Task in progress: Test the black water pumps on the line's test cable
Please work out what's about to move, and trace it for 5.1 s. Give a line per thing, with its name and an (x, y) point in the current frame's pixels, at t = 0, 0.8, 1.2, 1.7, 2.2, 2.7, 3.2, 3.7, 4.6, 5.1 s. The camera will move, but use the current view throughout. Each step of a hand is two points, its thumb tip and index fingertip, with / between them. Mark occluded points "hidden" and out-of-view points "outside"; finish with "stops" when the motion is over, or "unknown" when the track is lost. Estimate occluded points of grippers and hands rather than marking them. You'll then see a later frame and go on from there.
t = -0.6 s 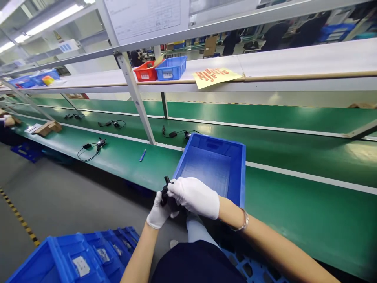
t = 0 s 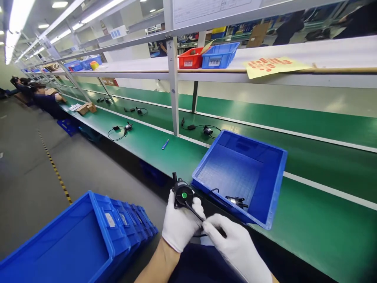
black water pump with cable and adapter: (183, 194) (210, 218) (208, 213) (206, 213) (207, 217) (208, 217) (209, 217) (184, 209) (293, 124) (244, 181)
left hand: (175, 187)/(190, 191) (221, 237)/(199, 192) (222, 243)/(187, 185) (219, 240)/(183, 185) (222, 238)/(186, 187) (223, 243)/(187, 188) (180, 213)/(189, 194) (184, 196)/(201, 203) (200, 214)/(198, 231) (195, 180)/(199, 174)
right hand: (203, 223)/(206, 237) (242, 212)/(227, 224) (247, 205)/(224, 220) (242, 207)/(223, 222) (242, 211)/(223, 225) (241, 211)/(224, 226) (221, 192)/(230, 219) (211, 206)/(220, 240) unknown

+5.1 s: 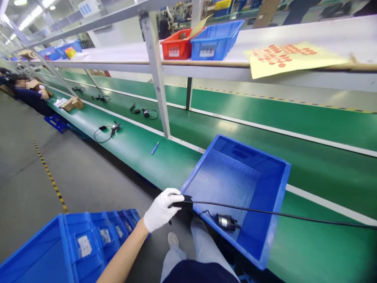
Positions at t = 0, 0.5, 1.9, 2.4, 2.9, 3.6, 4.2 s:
black water pump with cable and adapter: (236, 208) (262, 126) (202, 132) stops
black water pump with cable and adapter: (227, 222) hidden (228, 203) (170, 217) (160, 278) outside outside
left hand: (177, 207)/(182, 199) (209, 116)/(213, 114) (226, 187)/(235, 205) (163, 208)/(172, 209) (143, 243)/(179, 249) outside/(142, 232) outside/(146, 230)

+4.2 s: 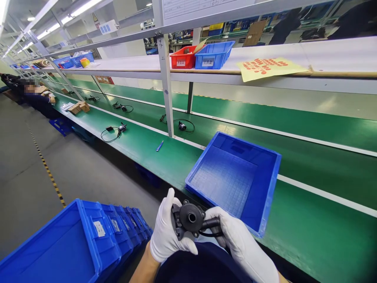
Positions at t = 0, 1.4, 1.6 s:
left hand: (198, 263)/(168, 190) (175, 242)/(167, 189) (161, 211)/(172, 194)
right hand: (219, 215)/(201, 225) (202, 199)/(205, 219) (198, 190)/(204, 213)

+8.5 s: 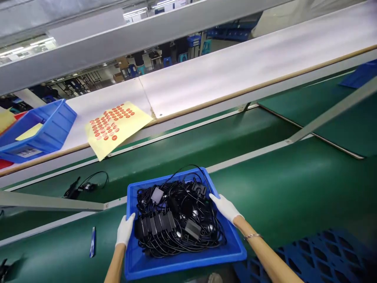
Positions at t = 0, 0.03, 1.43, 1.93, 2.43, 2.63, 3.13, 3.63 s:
black water pump with cable and adapter: (199, 190) (199, 190) (203, 200) (216, 218) outside outside outside outside
left hand: (132, 212)/(129, 213) (131, 212)/(127, 212) (193, 202)/(193, 196) (233, 239)/(230, 247) outside outside unknown
right hand: (211, 196)/(214, 194) (211, 196)/(214, 194) (214, 207)/(212, 214) (232, 225)/(220, 242) outside outside outside outside

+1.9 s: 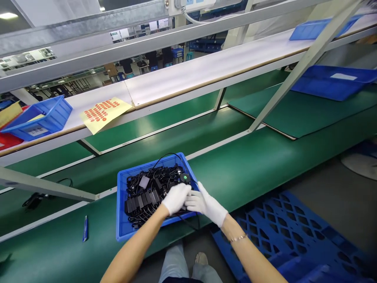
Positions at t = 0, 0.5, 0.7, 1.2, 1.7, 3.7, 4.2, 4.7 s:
black water pump with cable and adapter: (184, 180) (189, 246) (183, 276) (157, 280) (152, 277) (199, 155) (125, 142) (92, 169)
left hand: (193, 189)/(191, 195) (182, 243)/(194, 227) (154, 243)/(188, 230) outside/(169, 222) outside/(140, 222) (112, 180)/(123, 174) (99, 160)/(103, 159) (135, 161)/(138, 160)
right hand: (193, 181)/(187, 195) (185, 268)/(194, 282) outside (195, 246)/(186, 255) (184, 226)/(189, 250) unknown

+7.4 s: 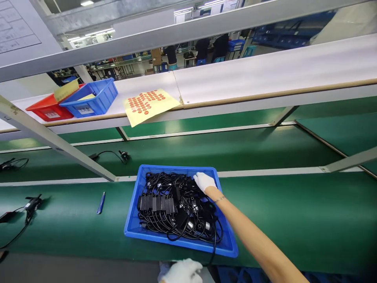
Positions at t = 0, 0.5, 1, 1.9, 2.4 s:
bundle of black cables and adapters: (160, 203) (165, 202) (166, 201) outside outside
left hand: (203, 272)/(206, 269) (164, 185)/(153, 183) (170, 185)/(161, 194) unknown
right hand: (191, 181)/(194, 180) (171, 189)/(173, 190) (169, 181)/(168, 181) outside outside

